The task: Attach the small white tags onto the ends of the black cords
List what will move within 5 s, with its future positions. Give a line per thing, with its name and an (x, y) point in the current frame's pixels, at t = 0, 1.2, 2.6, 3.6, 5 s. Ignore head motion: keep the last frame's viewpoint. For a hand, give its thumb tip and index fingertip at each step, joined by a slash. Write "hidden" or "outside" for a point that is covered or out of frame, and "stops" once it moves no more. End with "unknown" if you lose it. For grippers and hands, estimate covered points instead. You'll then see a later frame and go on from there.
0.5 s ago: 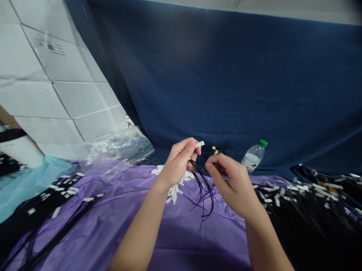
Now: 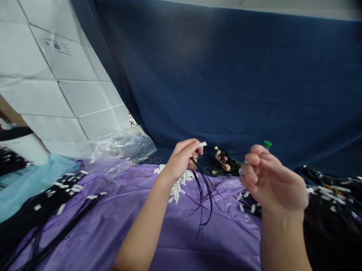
small white tag: (202, 145) (201, 144) (205, 143) (218, 158) (183, 132)
bunch of black cords: (204, 184) (212, 188) (212, 189) (207, 196) (202, 183)
single thin black cord: (235, 161) (218, 156) (217, 159) (221, 159) (217, 133)
left hand: (201, 140)/(200, 154) (198, 141)/(202, 152) (204, 139)/(207, 154) (222, 160)/(216, 176) (183, 128)/(186, 141)
right hand: (260, 156)/(253, 154) (223, 159)/(215, 162) (224, 158)/(213, 164) (223, 157)/(225, 180) (208, 174)/(207, 174)

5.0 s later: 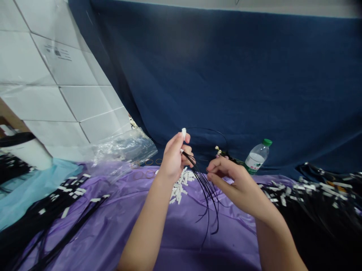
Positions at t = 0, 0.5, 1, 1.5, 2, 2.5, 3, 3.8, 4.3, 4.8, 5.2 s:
small white tag: (184, 133) (194, 138) (201, 142) (217, 150) (219, 150) (222, 150) (221, 150) (224, 150) (226, 152) stops
bunch of black cords: (205, 184) (204, 181) (208, 187) (216, 193) (219, 194) (222, 196) (221, 197) stops
single thin black cord: (218, 133) (233, 154) (230, 156) (227, 157) (229, 156) (231, 154) (232, 154) (232, 154) (234, 156) stops
left hand: (184, 130)/(187, 142) (195, 135)/(197, 148) (203, 139)/(203, 152) (217, 147)/(217, 161) (220, 148)/(220, 162) (222, 148)/(222, 162) (221, 148)/(220, 162) (223, 150)/(223, 164) (226, 152)/(225, 165) (226, 152)/(225, 165) (226, 154)/(221, 167)
right hand: (210, 174)/(209, 174) (233, 156)/(228, 153) (360, 147)/(322, 146) (233, 154)/(228, 170) (231, 154)/(230, 177) (234, 152)/(232, 179) (234, 152)/(235, 181) (235, 153)/(245, 173) stops

